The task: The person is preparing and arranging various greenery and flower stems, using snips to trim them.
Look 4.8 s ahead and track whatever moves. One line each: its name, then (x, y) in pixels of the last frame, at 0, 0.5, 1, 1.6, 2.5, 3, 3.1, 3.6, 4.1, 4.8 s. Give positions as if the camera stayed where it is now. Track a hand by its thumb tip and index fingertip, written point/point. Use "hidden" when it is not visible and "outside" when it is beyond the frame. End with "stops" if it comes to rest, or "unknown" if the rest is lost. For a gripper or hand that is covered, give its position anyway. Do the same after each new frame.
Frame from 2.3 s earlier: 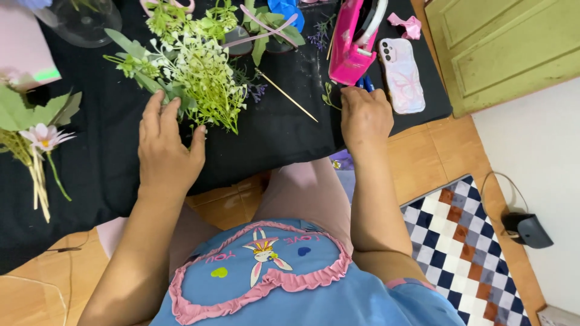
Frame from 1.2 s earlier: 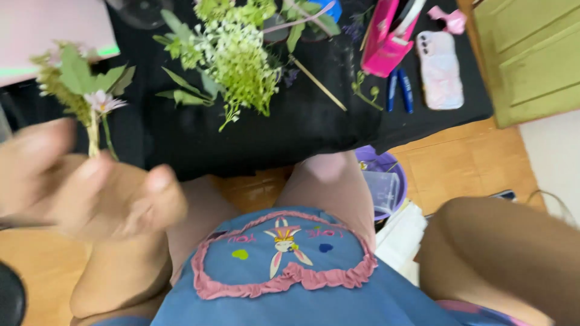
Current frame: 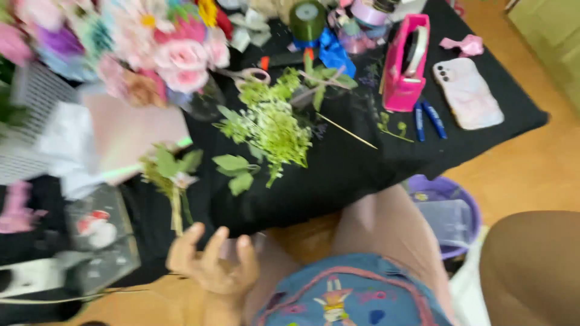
pink-framed eyeglasses: (314, 89) (314, 89) (314, 89) (325, 62) (283, 149) (459, 53) (518, 33) (453, 60) (449, 70) (449, 70)
dark green leaf sprig: (317, 91) (317, 91) (317, 91) (315, 77) (291, 150) (276, 158) (275, 158) (250, 158) (239, 166) (254, 171)
green three-leaf sprig: (339, 80) (339, 80) (339, 80) (339, 80) (339, 80) (339, 80) (339, 80) (339, 80) (339, 80) (317, 91)
left hand: (247, 244)/(231, 241) (250, 234)/(238, 225) (262, 198)/(249, 183) (264, 186)/(248, 174) (295, 178)/(278, 159) (269, 174)/(266, 162) (266, 176)/(263, 164) (256, 177)/(249, 172) (246, 184)/(225, 175) (248, 183)/(228, 165)

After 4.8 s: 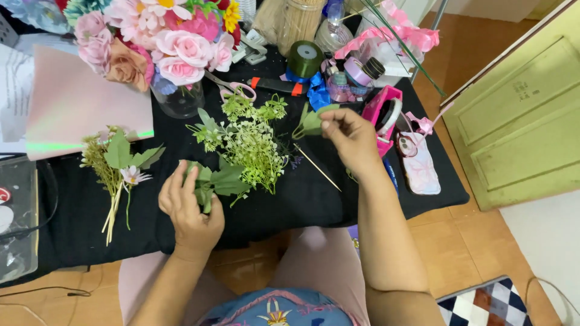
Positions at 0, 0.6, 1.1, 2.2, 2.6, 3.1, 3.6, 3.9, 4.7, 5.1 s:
dark green leaf sprig: (220, 181) (228, 195) (229, 186) stops
green three-leaf sprig: (313, 122) (309, 174) (305, 169) stops
blue-handled snips: (390, 172) (390, 172) (390, 172) (390, 172) (390, 172) (394, 188) (388, 206) (387, 204) (364, 214) (360, 206)
wooden skewer: (317, 168) (317, 168) (317, 168) (317, 168) (317, 168) (317, 168) (312, 163) (315, 161) (337, 170) (331, 169)
left hand: (211, 192)/(198, 168) (219, 201)/(216, 192) (212, 195)/(206, 185) (213, 195)/(203, 182) (252, 206)/(251, 193) (337, 199)/(344, 188) (335, 205)/(328, 192) (343, 202)/(334, 192) (321, 185)/(323, 186) (321, 195)/(320, 191)
right hand: (323, 124)/(321, 116) (320, 180)/(324, 162) (329, 151)/(339, 143) (350, 161)/(354, 157) (393, 182)/(401, 177) (392, 202)/(398, 191) (387, 220)/(390, 197) (382, 218)/(388, 205) (361, 228)/(361, 224) (358, 225)/(354, 218)

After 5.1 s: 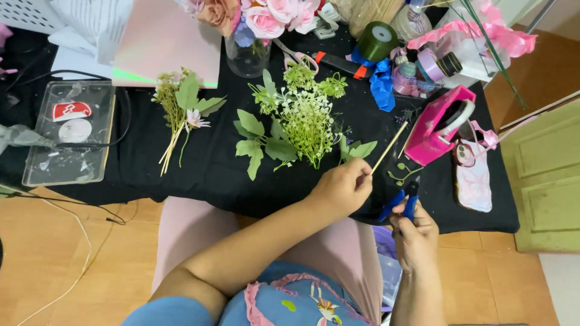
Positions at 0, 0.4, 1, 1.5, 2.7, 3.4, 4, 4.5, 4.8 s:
blue-handled snips: (404, 200) (369, 196) (364, 194) (372, 192) (380, 190) (374, 197) (376, 201) (377, 205) (377, 207)
wooden skewer: (382, 157) (350, 156) (353, 171) (361, 174) (369, 167) (366, 168) (370, 172) (371, 173) (375, 173)
left hand: (366, 180)/(366, 176) (340, 184)/(340, 178) (339, 196)/(344, 190) (350, 196)/(354, 190) (359, 190)/(363, 184) (356, 192)/(360, 185) (359, 195)/(363, 188) stops
right hand: (395, 220)/(393, 212) (359, 213)/(362, 204) (353, 207)/(352, 203) (366, 207)/(362, 204) (376, 213)/(367, 205) (381, 222)/(369, 210) (382, 226)/(373, 213) (374, 229)/(371, 214) (370, 229)/(373, 214)

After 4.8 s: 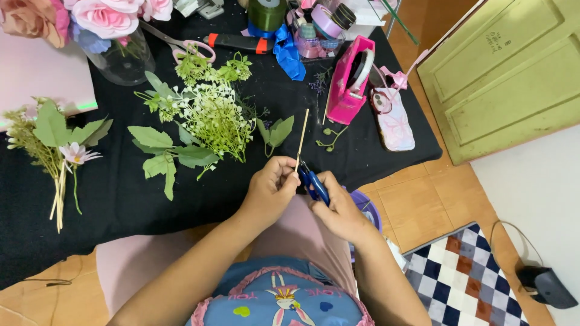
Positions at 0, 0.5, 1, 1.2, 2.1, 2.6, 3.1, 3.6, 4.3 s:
blue-handled snips: (312, 182) (313, 178) (307, 176) (307, 177) (313, 181) (315, 183) (309, 172) (322, 143) (289, 139)
wooden skewer: (300, 150) (300, 151) (301, 153) (301, 153) (303, 152) (302, 151) (297, 156) (266, 163) (233, 181)
left hand: (294, 175)/(296, 165) (296, 174)/(298, 165) (295, 174)/(298, 165) (296, 173)/(297, 165) (301, 166)/(303, 159) (296, 167)/(298, 159) (295, 164)/(296, 157) (265, 162)/(267, 152) (233, 181)/(237, 169)
right hand: (314, 205)/(313, 189) (314, 186)/(311, 181) (319, 185)/(307, 181) (317, 184)/(306, 184) (316, 169)/(310, 188) (313, 168)/(308, 188) (312, 164)/(307, 184) (320, 146)/(327, 136) (268, 155)/(270, 151)

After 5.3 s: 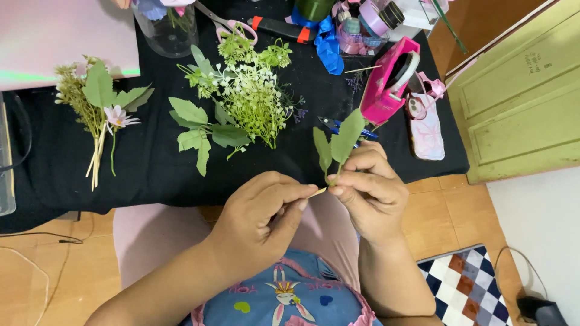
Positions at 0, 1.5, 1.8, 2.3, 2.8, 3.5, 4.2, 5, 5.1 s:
green three-leaf sprig: (337, 147) (359, 152) (351, 163) (352, 171) (349, 163) (346, 188) (345, 200) (358, 191) (358, 186)
wooden skewer: (316, 193) (316, 187) (311, 201) (313, 201) (310, 192) (315, 201) (319, 209) (328, 196) (328, 197)
left hand: (302, 201)/(317, 190) (298, 197)/(313, 185) (303, 206)/(314, 204) (306, 208)/(323, 212) (301, 206)/(309, 202) (302, 210)/(308, 221) (314, 212)/(315, 232) (299, 200)/(313, 199) (303, 207)/(315, 208)
right hand: (331, 189)/(332, 181) (341, 185)/(324, 186) (332, 197)/(321, 196) (328, 199)/(322, 195) (325, 192)/(319, 191) (326, 200)/(323, 200) (330, 208)/(327, 205) (336, 196)/(338, 195) (337, 197)/(339, 196)

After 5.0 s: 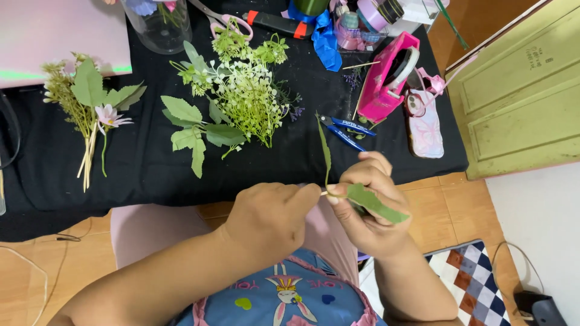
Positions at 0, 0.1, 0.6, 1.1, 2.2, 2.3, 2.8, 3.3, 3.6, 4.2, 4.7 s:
green three-leaf sprig: (353, 189) (354, 184) (293, 133) (300, 132) (253, 136) (256, 134) (246, 148) (244, 144) (252, 133) (190, 141) (264, 140)
wooden skewer: (324, 194) (323, 195) (285, 177) (289, 178) (296, 175) (295, 175) (291, 179) (290, 177) (289, 172) (232, 177) (253, 182)
left hand: (294, 198)/(309, 197) (298, 206)/(311, 207) (285, 182)/(305, 184) (283, 188)/(288, 166) (279, 181)/(236, 139) (277, 177)/(210, 136) (275, 179)/(274, 170) (273, 177)/(274, 167) (269, 190)/(239, 168) (238, 184)/(237, 179) (252, 190)/(256, 182)
right hand: (331, 195)/(333, 194) (332, 195)/(334, 194) (310, 203)/(324, 176) (285, 194)/(287, 191) (302, 183)/(303, 176) (304, 183)/(304, 177) (299, 180)/(301, 179) (301, 179)/(300, 179) (295, 182)/(297, 176) (240, 188)/(243, 179) (276, 174)/(275, 170)

